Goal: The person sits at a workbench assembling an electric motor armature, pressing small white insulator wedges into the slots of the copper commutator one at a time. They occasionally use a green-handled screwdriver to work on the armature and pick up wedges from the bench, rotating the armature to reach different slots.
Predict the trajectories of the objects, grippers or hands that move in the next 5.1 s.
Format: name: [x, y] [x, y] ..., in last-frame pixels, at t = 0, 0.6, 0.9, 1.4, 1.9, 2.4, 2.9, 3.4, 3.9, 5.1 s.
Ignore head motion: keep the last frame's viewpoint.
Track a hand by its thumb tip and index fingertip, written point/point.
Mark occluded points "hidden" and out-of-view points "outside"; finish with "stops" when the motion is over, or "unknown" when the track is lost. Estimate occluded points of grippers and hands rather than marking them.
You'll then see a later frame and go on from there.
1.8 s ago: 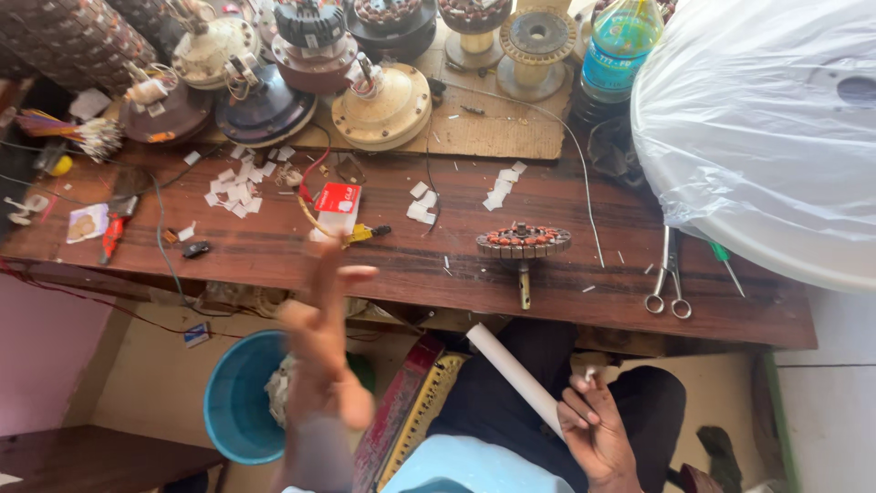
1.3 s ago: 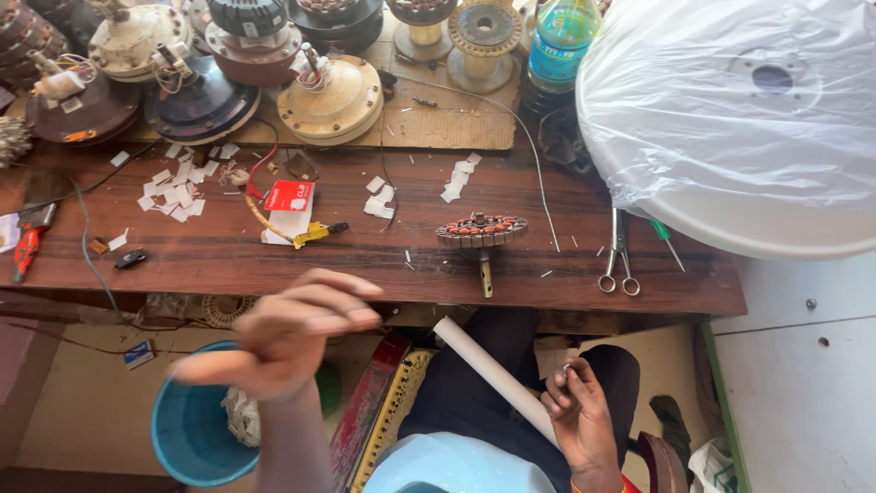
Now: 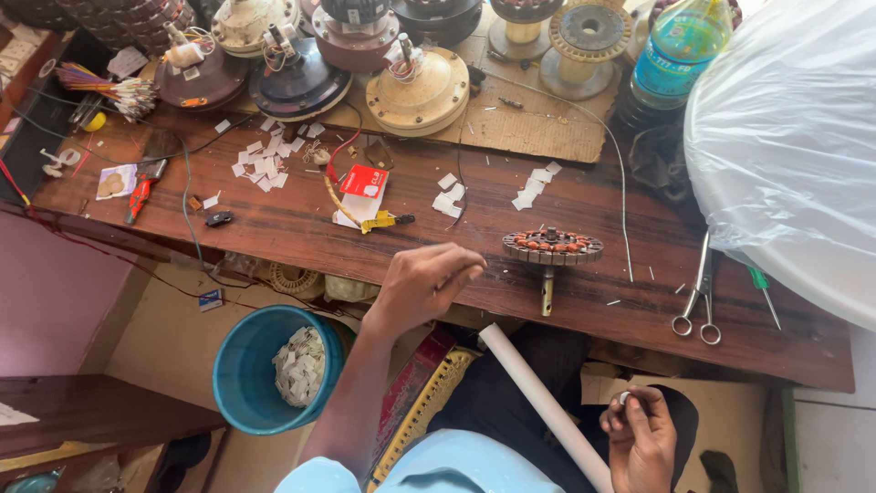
small white insulator wedge: [624, 398] [704, 444] [739, 450] [794, 481] [801, 487] [776, 476] [660, 435] [691, 432] [664, 400] [582, 253]
left hand: [480, 269]/[478, 262] [462, 223]/[466, 218] [468, 222]/[472, 218] [490, 248]/[490, 245] [497, 257]/[498, 257] [399, 205]/[437, 216] [554, 290]/[570, 244] [563, 265]/[566, 233] [562, 261]/[569, 229] [561, 253]/[579, 228]
right hand: [632, 387]/[630, 377] [705, 416]/[707, 409] [742, 412]/[739, 410] [800, 428]/[786, 428] [826, 452]/[823, 449] [782, 464]/[781, 470] [665, 437]/[672, 425] [692, 432]/[702, 437] [670, 394]/[686, 398] [594, 254]/[593, 246]

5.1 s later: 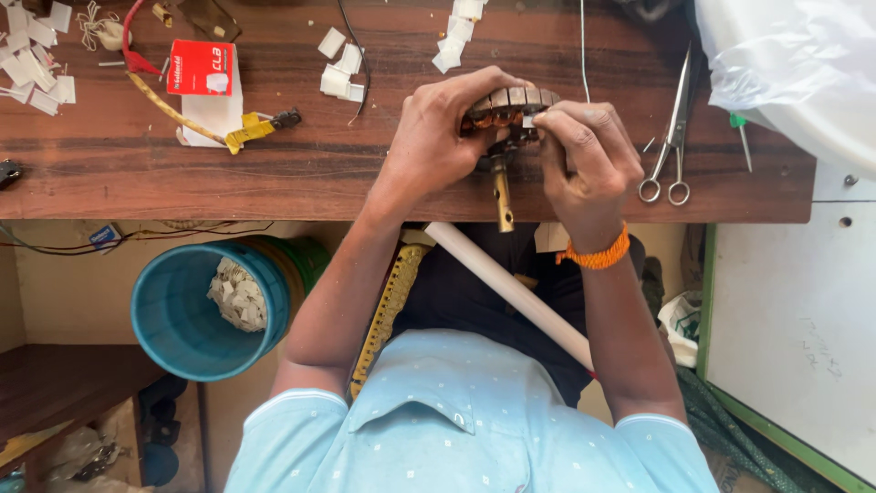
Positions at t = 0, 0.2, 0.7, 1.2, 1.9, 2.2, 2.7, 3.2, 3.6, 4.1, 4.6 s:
copper-wound motor armature with shaft: [504, 112] [502, 111] [506, 119] [512, 126] [514, 119] [521, 115] [524, 103] [521, 100] [521, 98] [507, 135] [509, 167]
small white insulator wedge: [530, 122] [530, 119] [527, 123] [526, 129] [530, 125] [529, 121] [531, 112] [528, 126] [526, 136] [523, 149] [523, 180]
left hand: [503, 124]/[524, 85] [513, 135]/[528, 83] [502, 136]/[510, 110] [508, 143]/[514, 119] [509, 134]/[510, 120] [516, 131]/[517, 118] [520, 121]/[517, 112] [520, 119]/[514, 108] [518, 122]/[506, 113] [518, 164]/[524, 112] [524, 180]/[506, 142]
right hand: [545, 119]/[544, 112] [546, 123]/[545, 106] [542, 130]/[543, 115] [545, 136]/[540, 126] [549, 139]/[541, 129] [542, 137]/[532, 121] [550, 141]/[531, 114] [551, 129]/[535, 109] [539, 119]/[526, 106] [516, 155]/[537, 104] [518, 188]/[532, 135]

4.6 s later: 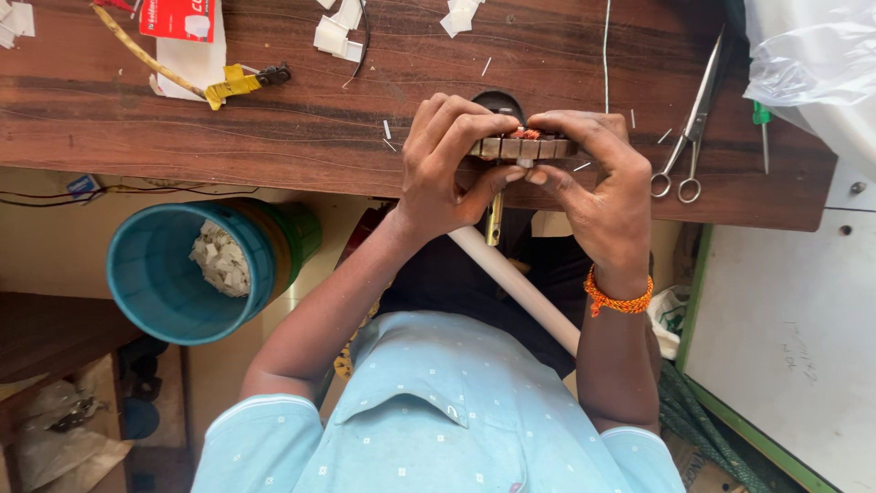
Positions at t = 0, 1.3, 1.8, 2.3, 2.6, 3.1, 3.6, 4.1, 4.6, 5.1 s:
copper-wound motor armature with shaft: [512, 148] [508, 151] [507, 146] [509, 158] [510, 158] [516, 154] [512, 149] [509, 158] [512, 151] [512, 113]
left hand: [527, 164]/[510, 120] [520, 173]/[503, 122] [519, 164]/[498, 122] [510, 189]/[501, 148] [501, 195]/[502, 152] [527, 190]/[511, 142] [521, 172]/[503, 136] [511, 186]/[504, 157] [520, 176]/[506, 142] [514, 136]/[512, 89]
right hand: [520, 172]/[540, 115] [511, 169]/[532, 126] [514, 163]/[528, 118] [515, 195]/[531, 142] [515, 195]/[535, 142] [528, 180]/[551, 126] [520, 177]/[536, 136] [518, 193]/[536, 148] [529, 173]/[540, 138] [554, 146]/[598, 94]

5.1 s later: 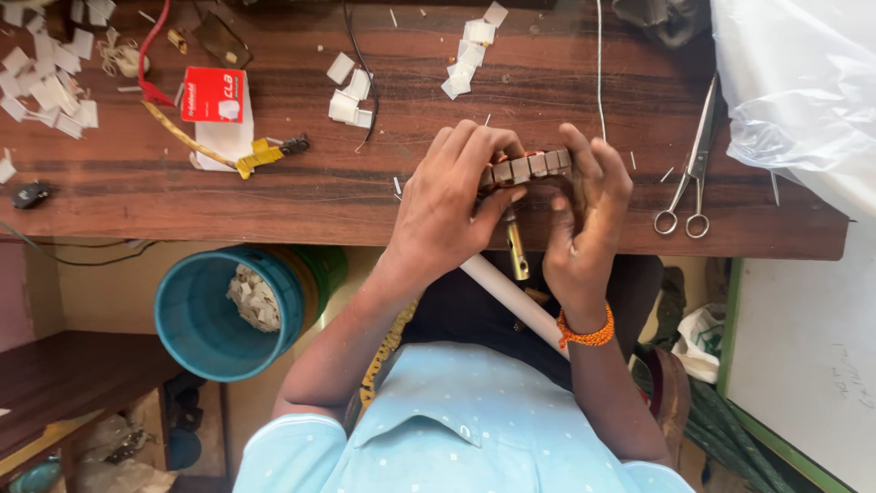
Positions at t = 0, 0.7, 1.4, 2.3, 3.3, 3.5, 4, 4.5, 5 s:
copper-wound motor armature with shaft: [515, 171] [519, 216] [514, 223] [527, 213] [503, 181] [505, 198] [535, 215] [508, 201] [505, 211]
green-handled screwdriver: [771, 167] [771, 167] [771, 167] [771, 167] hidden hidden [822, 177] [827, 267] [701, 267]
left hand: [518, 193]/[511, 153] [509, 245]/[527, 213] [512, 264]/[539, 233] [534, 252]/[521, 216] [490, 168]/[553, 133] [483, 231]/[523, 150] [514, 224]/[550, 166] [509, 214]/[508, 187] [501, 229]/[505, 183]
right hand: [559, 196]/[595, 151] [560, 253]/[552, 240] [551, 272]/[534, 261] [570, 251]/[550, 253] [746, 123]/[774, 105] [825, 128]/[823, 120] [865, 147]/outside [850, 291]/outside [708, 277]/[754, 240]

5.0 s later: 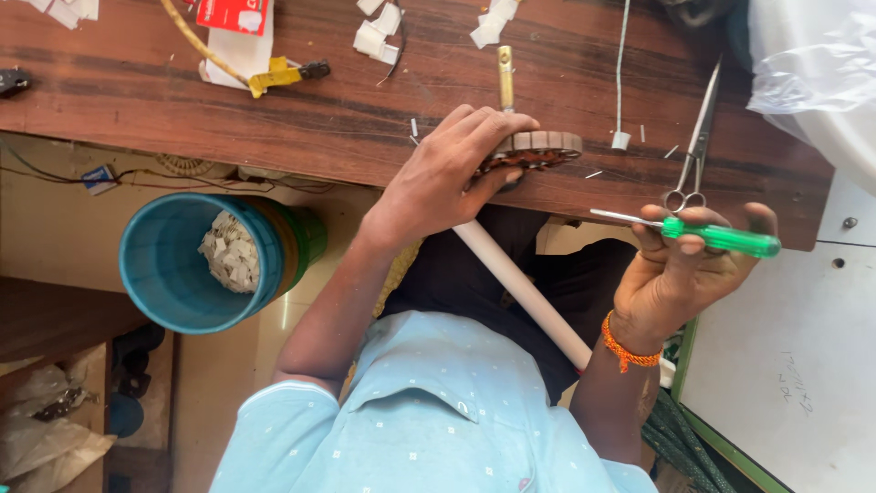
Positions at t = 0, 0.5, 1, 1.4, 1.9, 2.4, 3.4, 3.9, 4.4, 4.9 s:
green-handled screwdriver: [691, 231] [663, 207] [601, 148] [585, 140] [536, 112] [550, 175] [637, 150] [609, 137] [557, 168] [669, 158]
left hand: [512, 172]/[528, 116] [503, 167]/[500, 130] [506, 169]/[500, 130] [509, 171]/[503, 129] [507, 169]/[501, 127] [507, 161]/[498, 125] [507, 174]/[496, 130] [513, 169]/[530, 119] [513, 167]/[534, 120] [509, 167]/[527, 126]
right hand: [700, 237]/[741, 210] [657, 219]/[724, 177] [600, 169]/[653, 127] [579, 155]/[634, 117] [532, 134]/[574, 96] [555, 188]/[597, 159] [616, 165]/[670, 123] [573, 151]/[617, 119] [533, 165]/[575, 157] [661, 147]/[684, 128]

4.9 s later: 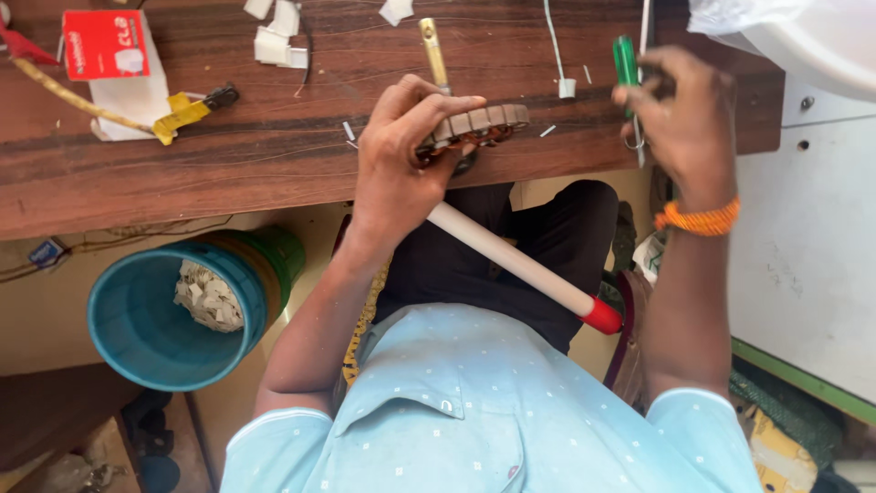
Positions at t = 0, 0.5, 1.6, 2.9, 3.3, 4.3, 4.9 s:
copper-wound motor armature with shaft: [465, 130] [468, 135] [467, 129] [472, 128] [472, 125] [468, 131] [476, 148]
small white insulator wedge: [567, 88] [567, 88] hidden [582, 166] [512, 132] [491, 143] [495, 161]
green-handled screwdriver: [631, 89] hidden hidden outside stops
left hand: [469, 144]/[477, 97] [464, 149]/[484, 106] [463, 148]/[452, 124] [470, 151]/[462, 109] [471, 149]/[462, 107] [479, 148]/[470, 112] [471, 170]/[466, 134]
right hand: [619, 78]/[638, 51] [498, 150]/[487, 97] [502, 131]/[495, 54] [574, 149]/[590, 150] [516, 126]/[524, 122] [502, 136]/[508, 130] [510, 157]/[510, 151]

